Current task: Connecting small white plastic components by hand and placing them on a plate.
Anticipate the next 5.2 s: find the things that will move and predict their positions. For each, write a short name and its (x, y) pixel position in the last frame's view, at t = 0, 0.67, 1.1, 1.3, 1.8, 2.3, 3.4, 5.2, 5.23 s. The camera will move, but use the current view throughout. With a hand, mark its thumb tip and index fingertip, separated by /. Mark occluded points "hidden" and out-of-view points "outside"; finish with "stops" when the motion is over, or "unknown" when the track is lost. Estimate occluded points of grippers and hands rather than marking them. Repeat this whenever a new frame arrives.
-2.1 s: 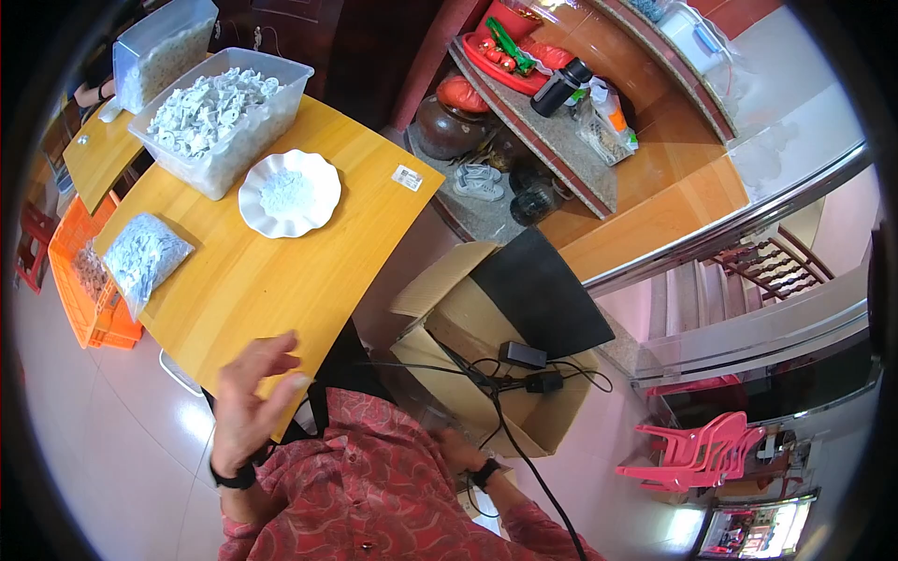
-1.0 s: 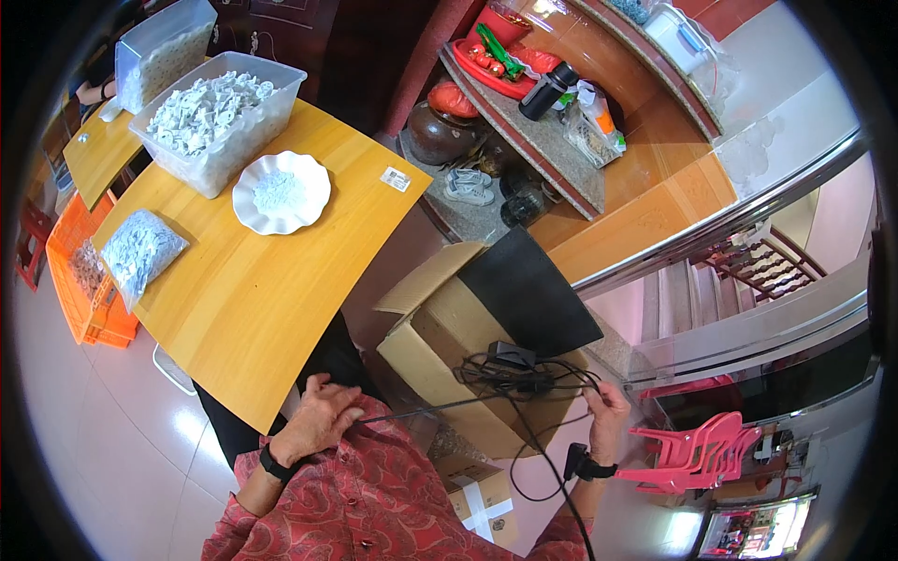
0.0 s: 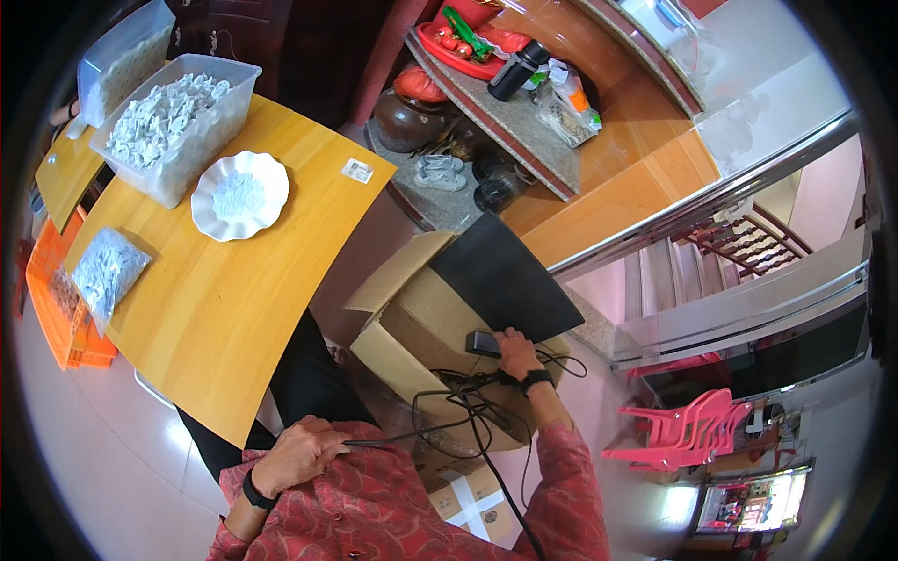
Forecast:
black power adapter: (485, 344) (443, 345) (453, 352) stops
long black cable: (418, 432) (403, 429) (383, 422) (392, 387) (379, 368) (281, 315) (223, 452) (201, 472) (196, 467)
left hand: (342, 453)/(347, 443) (339, 449)/(344, 439) (340, 434)/(344, 425) (333, 393)/(328, 388) (296, 356)/(304, 357) (129, 301)/(145, 285) (205, 431)/(196, 415) (168, 443)/(174, 443) (170, 434)/(176, 434)
right hand: (503, 353)/(497, 339) (453, 356)/(457, 344) (545, 378)/(543, 387) (507, 466)/(507, 469) (477, 420)/(481, 422) (502, 385)/(517, 377) (440, 394)/(442, 378) (278, 418)/(256, 409) (277, 417)/(256, 409)

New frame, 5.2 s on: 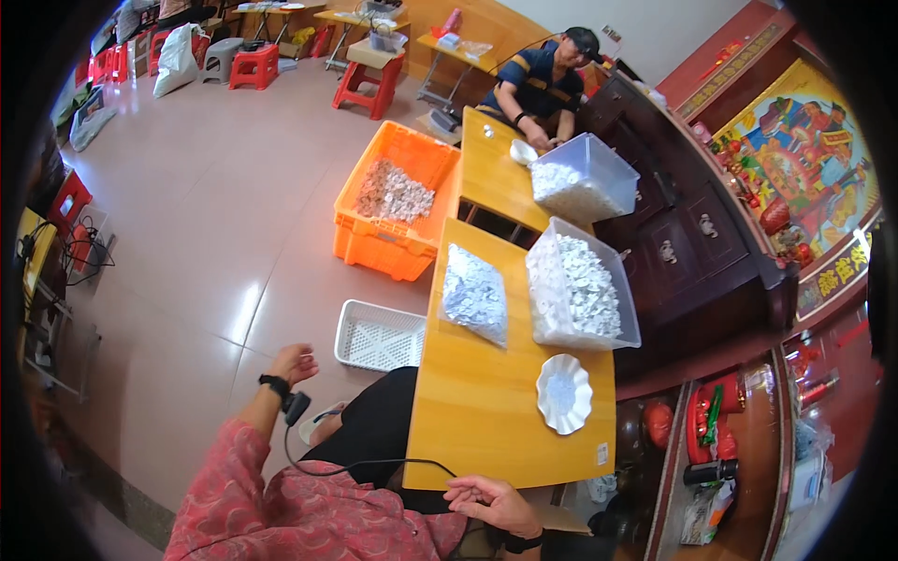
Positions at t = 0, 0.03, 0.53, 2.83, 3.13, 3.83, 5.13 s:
white perforated basket: (382, 338) (382, 338) (386, 338) (359, 345) stops
long black cable: (393, 461) (395, 457) (402, 464) (571, 458) (565, 468) (489, 433) (434, 433)
left hand: (308, 346)/(308, 351) (316, 347)/(315, 350) (358, 371)/(352, 366) unknown
right hand: (459, 506)/(449, 484) (458, 505)/(449, 484) (445, 494)/(436, 479) (611, 532)/(626, 522) (544, 533)/(551, 523) (492, 458)/(502, 439) (564, 412)/(558, 404)

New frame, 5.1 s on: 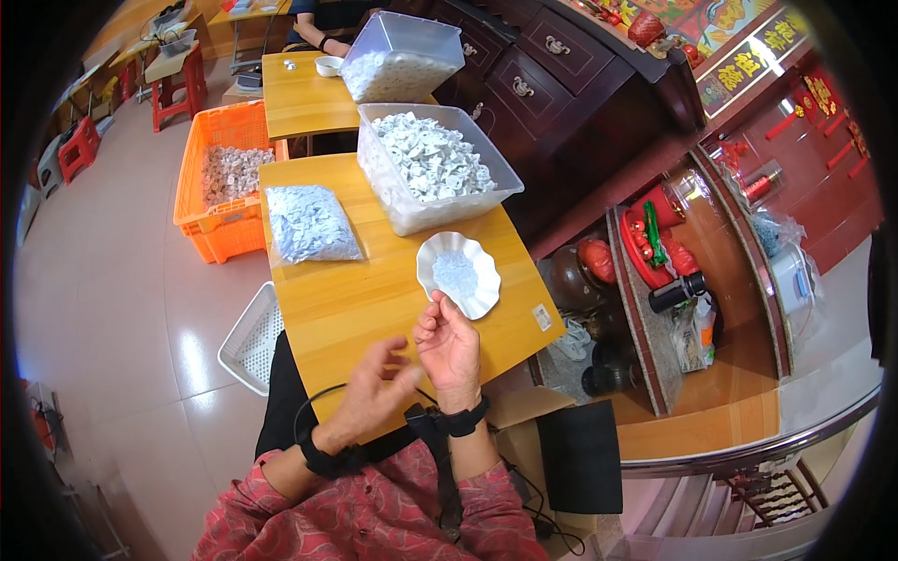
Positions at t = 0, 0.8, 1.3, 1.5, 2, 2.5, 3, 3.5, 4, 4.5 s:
white scalloped plate: (457, 275) (457, 275) (459, 280) (465, 289) (487, 300) (475, 292) (475, 292) (475, 292) (461, 307) (424, 319)
clear bag of small bluish-white parts: (310, 224) (310, 224) (310, 224) (310, 224) (310, 224) (310, 224) (310, 224) (310, 224) (430, 230) (537, 265)
long black cable: (320, 394) (397, 388) (342, 395) stops
left hand: (412, 369)/(405, 347) (375, 365)/(378, 361) (287, 257)/(271, 250) (297, 259)/(280, 254) (300, 252)/(277, 248) (311, 304)/(293, 286) (308, 316)/(292, 294) (289, 236)/(287, 249) (393, 201)/(405, 207) (538, 254)/(536, 256)
right hand: (449, 302)/(437, 296) (479, 322)/(471, 325) (484, 319)/(484, 319) (490, 329)/(492, 328) (508, 341)/(504, 342) (501, 275)/(501, 273) (426, 197)/(441, 175) (478, 274)/(491, 250) (480, 335)/(500, 314) (474, 346)/(492, 325)

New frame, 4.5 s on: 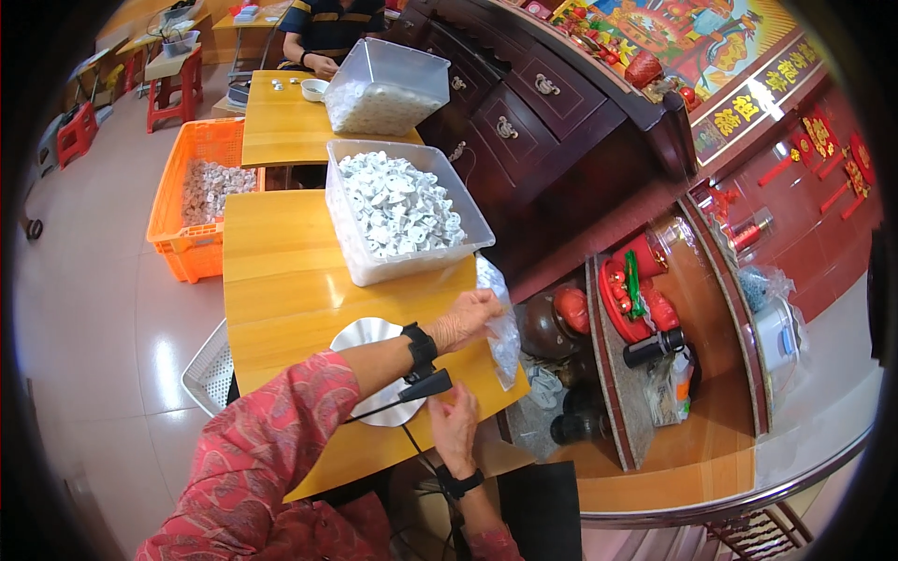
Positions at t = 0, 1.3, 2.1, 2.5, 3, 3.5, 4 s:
white scalloped plate: (377, 372) (367, 373) (340, 404) (312, 380) (305, 386) (279, 341) (276, 350)
clear bag of small bluish-white parts: (500, 323) (474, 343) stops
clear bin of white components: (403, 209) (403, 209) (391, 209) (398, 203) (392, 202) (396, 208) (387, 237)
left hand: (501, 310)/(499, 313) (262, 391)/(270, 390) (309, 407)/(311, 380) (272, 382)/(272, 359) (267, 385)/(267, 363) (241, 356)/(237, 336) (241, 369)/(234, 347)
right hand: (429, 401)/(450, 380) (392, 245)/(417, 214) (389, 237)/(413, 206) (388, 216)/(403, 204) (414, 228)/(419, 224) (397, 248)/(407, 256) (368, 288)/(376, 292)

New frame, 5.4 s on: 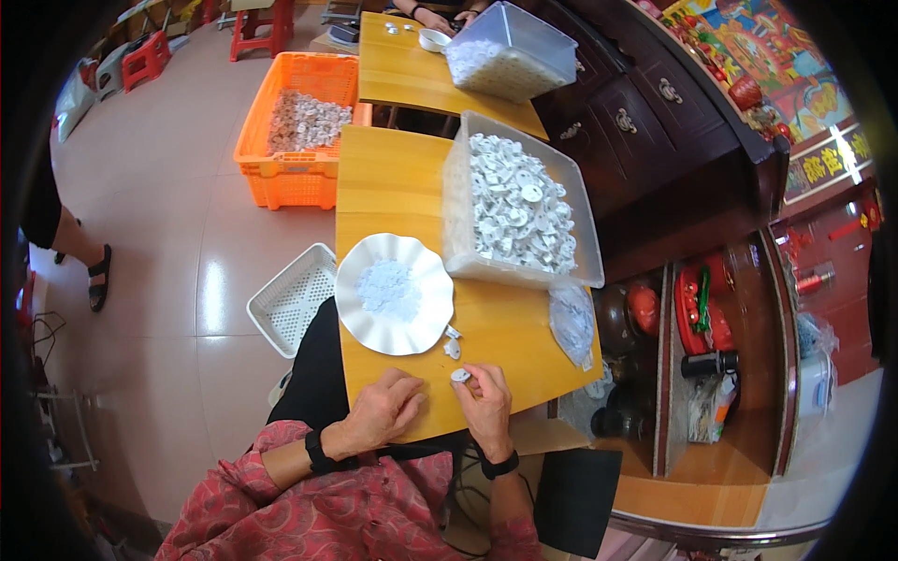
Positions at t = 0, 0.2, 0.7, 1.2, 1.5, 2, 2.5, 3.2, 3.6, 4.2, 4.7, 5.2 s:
round white plastic component: (460, 374) (427, 386) (382, 382) (385, 381) (407, 381) (430, 382) (433, 383) (428, 381) (426, 378) (420, 376) (417, 383) (412, 378)
tiny translucent plastic insert: hidden hidden hidden (433, 348) (454, 361) (448, 383) (449, 386) (445, 390) (442, 387) (436, 386) (431, 387) (426, 385)
left hand: (419, 400)/(420, 383) (417, 392)/(418, 370) (400, 384)/(403, 366) (404, 385)/(409, 376) (407, 386)/(421, 369) (422, 389)/(437, 368) (424, 392)/(440, 371) (421, 395)/(437, 368) (418, 394)/(433, 365) (420, 399)/(430, 365) (422, 405)/(431, 373) (417, 399)/(425, 364)
right hand: (457, 383)/(468, 364) (429, 396)/(439, 374) (425, 352)/(416, 323) (441, 353)/(440, 346) (458, 364)/(458, 354) (457, 387)/(457, 377) (455, 392)/(453, 384) (449, 395)/(452, 392) (443, 392)/(447, 389) (438, 391)/(444, 388) (435, 394)/(440, 390) (432, 393)/(435, 387)

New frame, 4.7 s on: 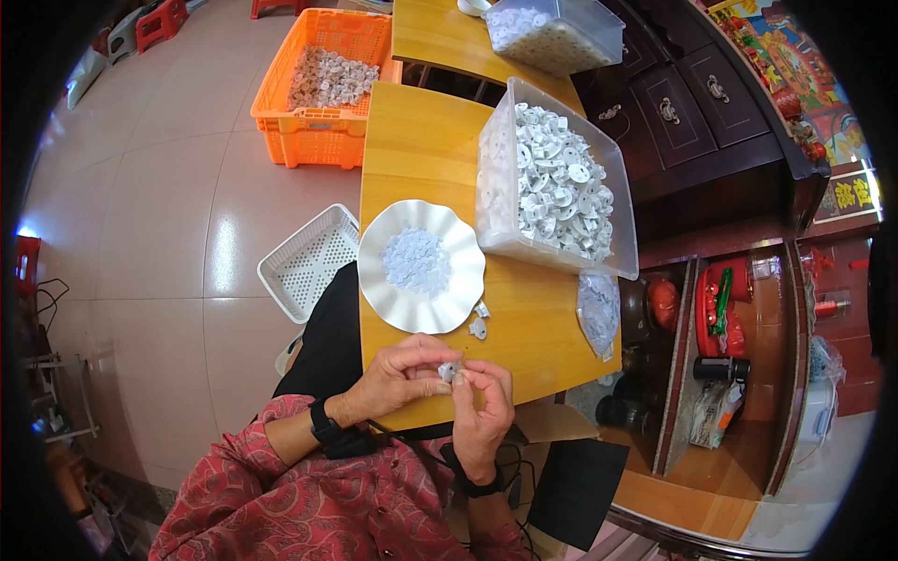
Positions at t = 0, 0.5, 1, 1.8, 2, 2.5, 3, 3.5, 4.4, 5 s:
round white plastic component: (448, 372) (442, 366) (432, 375) (401, 355) (394, 349) (358, 320) (330, 296) (308, 275) hidden hidden
left hand: (445, 390)/(458, 356) (441, 384)/(452, 347) (434, 393)/(449, 356) (407, 372)/(418, 338) (398, 363)/(410, 332) (301, 279)/(300, 277) (308, 262)/(309, 259) (373, 305)/(364, 282) (403, 338)/(402, 322) (438, 361)/(439, 341)
right hand: (460, 379)/(465, 375) (457, 379)/(461, 372) (450, 380)/(453, 378) (423, 363)/(428, 363) (417, 357)/(420, 357) (437, 323)/(437, 313) (441, 323)/(439, 304) (435, 337)/(436, 327) (438, 341)/(438, 332) (482, 333)/(483, 329)

